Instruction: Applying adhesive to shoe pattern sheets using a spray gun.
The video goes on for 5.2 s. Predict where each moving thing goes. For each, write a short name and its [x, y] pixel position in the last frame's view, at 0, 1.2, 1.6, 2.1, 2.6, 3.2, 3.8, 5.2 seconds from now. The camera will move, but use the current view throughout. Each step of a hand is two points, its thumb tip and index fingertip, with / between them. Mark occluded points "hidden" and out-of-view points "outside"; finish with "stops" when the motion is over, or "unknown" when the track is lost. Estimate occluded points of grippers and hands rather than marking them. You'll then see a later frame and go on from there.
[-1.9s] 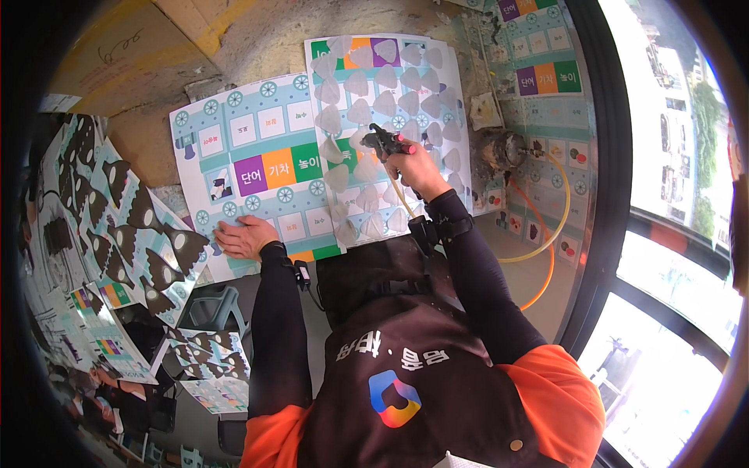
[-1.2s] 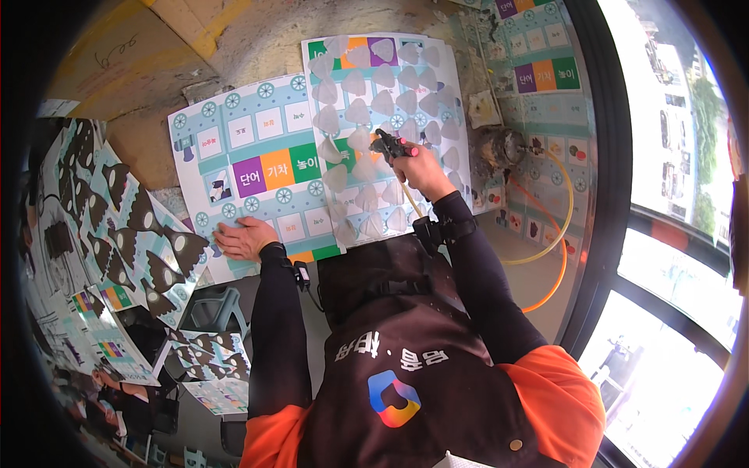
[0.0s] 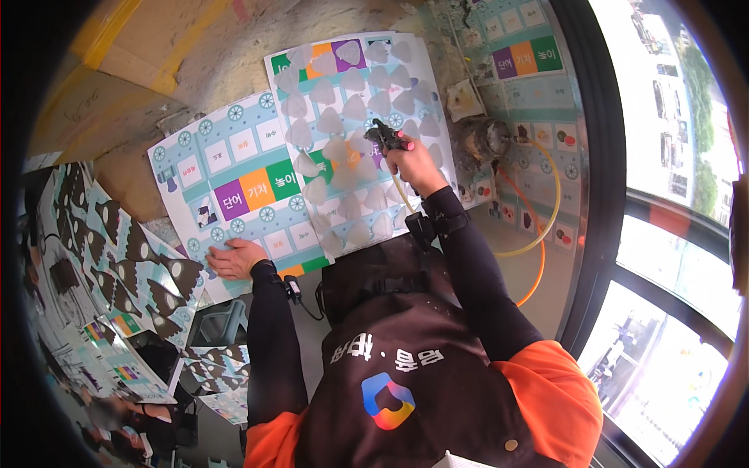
black spray gun with red knobs: [386, 137] [388, 135] [387, 133] [390, 149] [381, 141] [416, 130] [416, 138] [415, 142]
right hand: [389, 153]/[390, 155] [391, 153]/[394, 158] [392, 150]/[392, 153] [394, 164]/[398, 170] [387, 159]/[390, 163] [419, 147]/[417, 147] [420, 158]/[420, 158] [418, 158]/[420, 160]

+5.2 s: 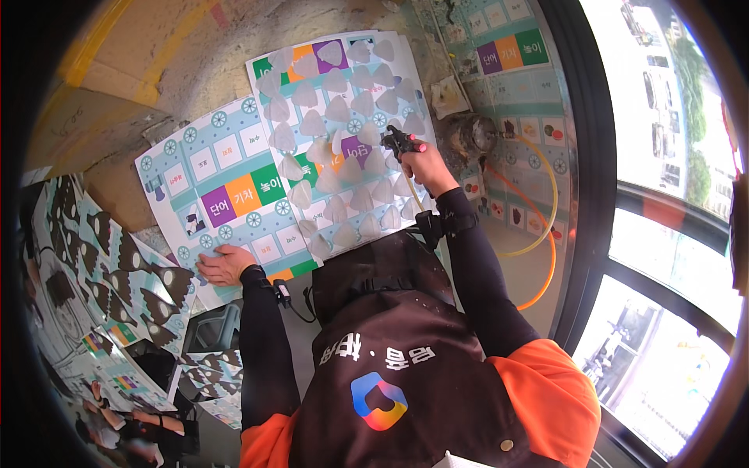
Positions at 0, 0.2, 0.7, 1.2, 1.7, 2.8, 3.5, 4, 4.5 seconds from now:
black spray gun with red knobs: [399, 142] [394, 143] [424, 131] [415, 139] [421, 130] [416, 129] [420, 126] [419, 142] [443, 122]
right hand: [403, 157]/[405, 160] [399, 160]/[399, 162] [428, 150]/[426, 151] [423, 157]/[420, 157] [424, 146]/[427, 152] [421, 146]/[426, 155] [423, 143]/[424, 147] [423, 159]/[423, 162] [443, 139]/[443, 145]

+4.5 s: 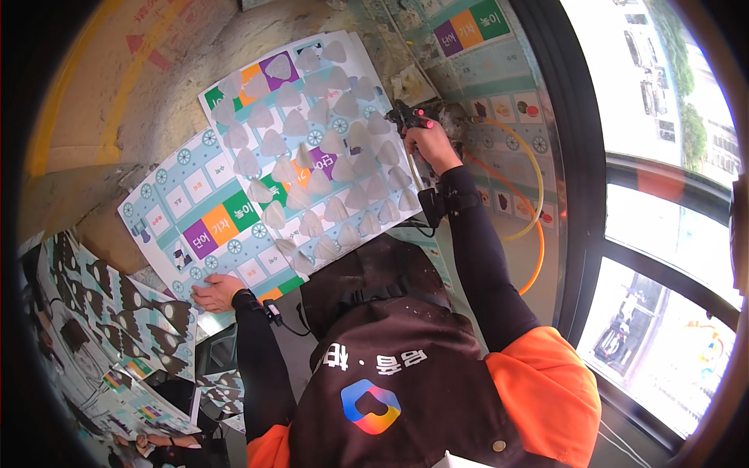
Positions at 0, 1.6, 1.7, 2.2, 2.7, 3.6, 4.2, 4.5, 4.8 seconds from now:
black spray gun with red knobs: [406, 116] [404, 120] [401, 120] [410, 125] [401, 120] [392, 83] stops
right hand: [409, 134]/[410, 140] [408, 138]/[407, 143] [407, 136]/[412, 146] [413, 141]/[415, 150] [408, 137]/[402, 142] [395, 100]/[394, 103] stops

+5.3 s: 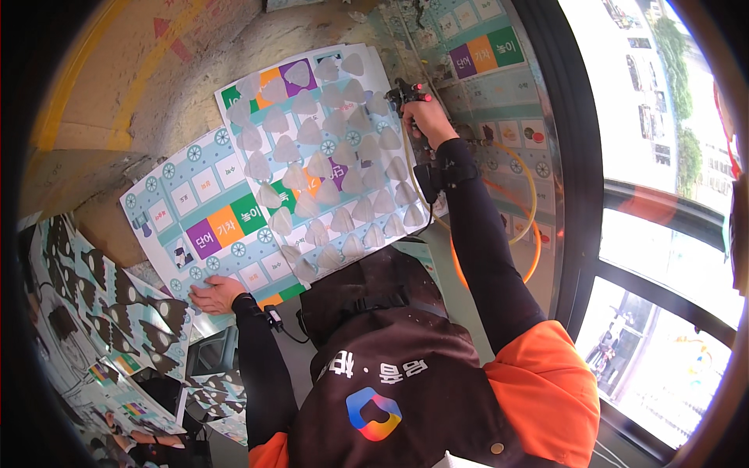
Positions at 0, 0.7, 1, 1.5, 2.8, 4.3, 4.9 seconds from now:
black spray gun with red knobs: [405, 94] [407, 100] [407, 106] [386, 107] [385, 108] [358, 109] [362, 115]
right hand: [406, 114]/[405, 115] [409, 116]/[407, 120] [410, 121]/[411, 130] [389, 123]/[392, 133] [389, 125]/[395, 135] [362, 125]/[366, 134] [367, 132]/[373, 142]

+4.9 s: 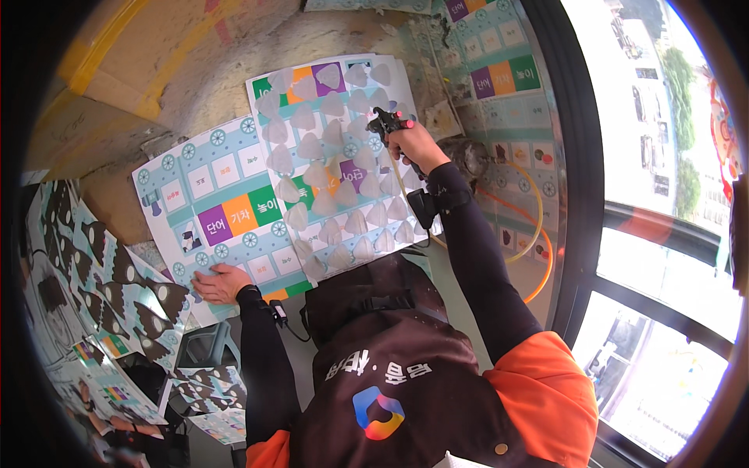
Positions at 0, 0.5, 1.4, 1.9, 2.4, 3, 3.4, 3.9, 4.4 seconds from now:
black spray gun with red knobs: [387, 123] [386, 117] [391, 117] [380, 125] [363, 119] [361, 125] [361, 127] [361, 122] [365, 133]
right hand: [390, 139]/[395, 149] [389, 135]/[393, 146] [394, 135]/[399, 147] [386, 141]/[390, 152] [369, 138]/[368, 143] [366, 141]/[372, 152] [365, 142]/[372, 152] [366, 139]/[372, 148] [371, 150]/[377, 158]

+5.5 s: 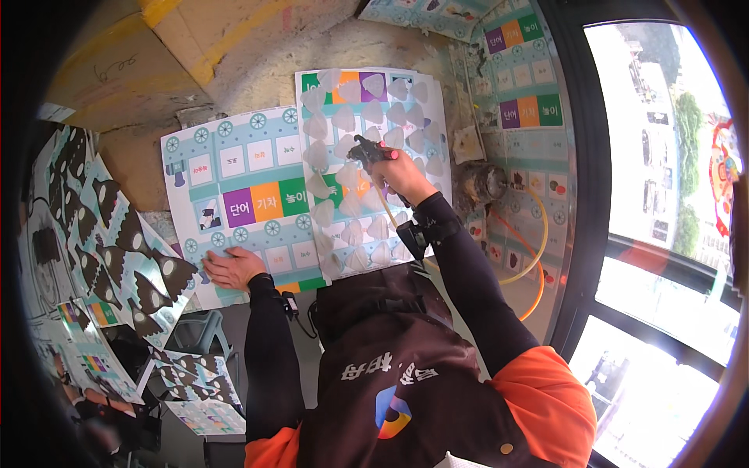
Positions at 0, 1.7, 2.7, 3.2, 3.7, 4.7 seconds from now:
black spray gun with red knobs: [369, 151] [374, 154] [334, 150] [336, 148] [341, 149] [342, 156]
right hand: [375, 167]/[377, 172] [380, 168]/[385, 176] [341, 166]/[345, 172] [342, 164]/[345, 168] [347, 163]/[349, 167] [347, 171]/[350, 176]

